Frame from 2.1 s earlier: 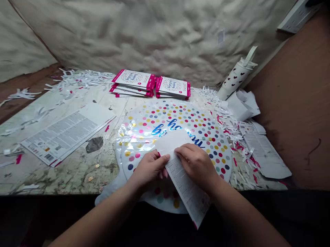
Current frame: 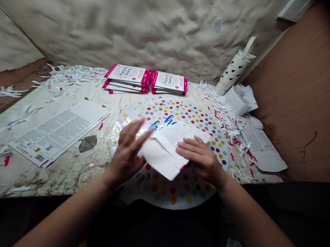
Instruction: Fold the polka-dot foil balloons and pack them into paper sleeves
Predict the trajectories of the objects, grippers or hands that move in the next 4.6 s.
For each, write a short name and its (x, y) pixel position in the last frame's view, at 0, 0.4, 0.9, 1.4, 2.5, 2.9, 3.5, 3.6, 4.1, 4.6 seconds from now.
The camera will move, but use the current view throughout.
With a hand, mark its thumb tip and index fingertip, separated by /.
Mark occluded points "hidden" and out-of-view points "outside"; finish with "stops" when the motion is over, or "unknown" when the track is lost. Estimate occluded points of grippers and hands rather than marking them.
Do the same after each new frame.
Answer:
white and pink paper sleeve: (173, 148) (173, 147) (173, 140) (169, 138) (185, 123) (124, 69) (126, 72) stops
left hand: (153, 153)/(156, 138) (160, 180)/(167, 175) (160, 153)/(155, 148) (161, 154)/(159, 155) (155, 143)/(162, 122) (123, 78)/(129, 73) (167, 189)/(168, 190) (162, 200)/(166, 205) (172, 175)/(165, 174) (130, 168)/(142, 152)
right hand: (191, 157)/(177, 149) (177, 184)/(172, 175) (180, 166)/(170, 157) (172, 166)/(166, 158) (197, 131)/(193, 122) (206, 141)/(204, 135) (207, 188)/(190, 177) (208, 188)/(190, 178) (175, 176)/(173, 179) (185, 162)/(182, 166)

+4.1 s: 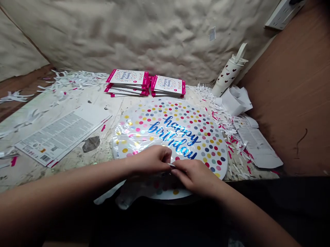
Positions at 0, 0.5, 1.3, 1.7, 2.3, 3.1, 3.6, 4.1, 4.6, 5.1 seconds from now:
polka-dot foil balloon: (171, 136) (171, 136) (169, 144) (171, 120) (165, 120) (153, 118) (148, 117) (150, 116) (159, 156) (169, 152)
left hand: (172, 170)/(166, 169) (132, 166)/(143, 150) (127, 163)/(142, 149) (138, 121)/(135, 118) (148, 149)/(151, 135) unknown
right hand: (175, 172)/(173, 175) (184, 158)/(181, 162) (222, 168)/(212, 154) (211, 121)/(213, 126) (167, 141)/(169, 126) (155, 121)/(167, 100) (146, 141)/(141, 129) (154, 125)/(151, 124) (180, 176)/(171, 173) (196, 178)/(185, 173)

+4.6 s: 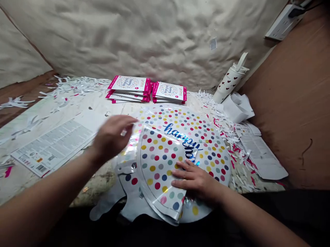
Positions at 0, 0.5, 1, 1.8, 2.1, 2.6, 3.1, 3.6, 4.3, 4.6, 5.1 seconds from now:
polka-dot foil balloon: (161, 167) (171, 162) (165, 157) (162, 152) (163, 152) (179, 165) (180, 165) (180, 149) (179, 147) (176, 135) (187, 145)
left hand: (134, 128)/(139, 122) (185, 165)/(189, 149) (162, 152)/(165, 137) (166, 180)/(169, 161) (167, 186)/(168, 164) (167, 174)/(179, 161) (164, 180)/(174, 177) (170, 148)/(165, 154) (176, 158)/(178, 156) (158, 137)/(164, 144) (73, 148)/(69, 142)
right hand: (182, 188)/(172, 184) (199, 191)/(188, 186) (191, 169)/(186, 167) (189, 144)/(190, 151) (182, 166)/(174, 158) (197, 171)/(211, 149) (193, 178)/(185, 176) (192, 138)/(191, 145) (178, 145)/(175, 135) (185, 139)/(181, 130) (189, 146)/(189, 139)

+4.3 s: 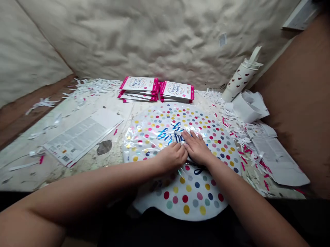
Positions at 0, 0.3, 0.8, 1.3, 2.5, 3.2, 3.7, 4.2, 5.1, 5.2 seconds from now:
polka-dot foil balloon: (185, 145) (181, 133) (193, 143) (195, 140) (188, 146) (190, 131) hidden hidden hidden hidden
white and pink paper sleeve: (84, 136) (84, 136) (82, 133) (152, 168) (159, 175) (191, 130) (186, 151) (188, 177) (189, 169) (192, 172)
left hand: (182, 156)/(184, 153) (164, 134)/(170, 141) (89, 142)/(86, 137) (174, 181)/(166, 179) (175, 155)/(175, 155) (162, 134)/(158, 103) (175, 148)/(177, 141) (175, 157)/(172, 163) (179, 158)/(179, 160) (181, 159)/(181, 163)
right hand: (184, 143)/(181, 133) (191, 137)/(187, 128) (195, 144)/(195, 138) (196, 138)/(199, 136) (184, 138)/(188, 134) (200, 146)/(200, 139) (209, 135)/(206, 134) (180, 155)/(176, 159) (199, 145)/(194, 146) (192, 154)/(186, 156)

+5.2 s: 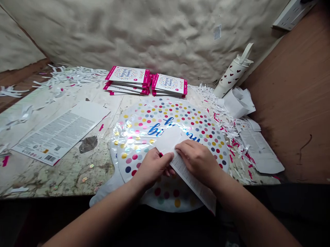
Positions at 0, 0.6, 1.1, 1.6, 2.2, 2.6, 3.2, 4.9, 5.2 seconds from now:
white and pink paper sleeve: (186, 167) (183, 150) (167, 145) (168, 142) (171, 134) (169, 137) (171, 137) (126, 74) (126, 74)
left hand: (175, 154)/(175, 158) (166, 152)/(169, 154) (156, 167)/(167, 162) (162, 172)/(166, 170) (165, 163)/(164, 170) (155, 149)/(158, 149) (160, 151)/(159, 160) (174, 200)/(175, 195) (174, 188)/(169, 190)
right hand: (185, 149)/(180, 151) (213, 138)/(214, 125) (186, 168)/(178, 163) (180, 167)/(174, 166) (177, 155)/(168, 147) (171, 166)/(164, 159) (167, 159)/(157, 155) (207, 192)/(191, 183) (208, 208)/(194, 184)

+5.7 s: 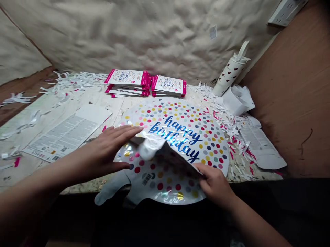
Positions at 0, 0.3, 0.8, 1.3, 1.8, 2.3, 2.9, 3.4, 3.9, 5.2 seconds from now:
polka-dot foil balloon: (173, 136) (171, 140) (174, 121) (165, 121) (166, 120) (159, 120) (150, 117) (152, 115) (156, 148) (157, 143)
left hand: (131, 162)/(142, 135) (134, 167)/(145, 162) (137, 123)/(136, 132) (158, 153)/(158, 136) (175, 147)/(170, 130) (187, 155)/(179, 135) (125, 141)/(133, 138) (139, 154)/(140, 138) (104, 114)/(104, 108) (130, 133)/(136, 124)
right hand: (201, 180)/(185, 171) (224, 172)/(212, 151) (217, 127)/(218, 133) (194, 113)/(199, 106) (207, 148)/(206, 138) (188, 109)/(203, 97) (147, 143)/(140, 134) (158, 119)/(155, 119) (179, 163)/(169, 161) (184, 136)/(187, 144)

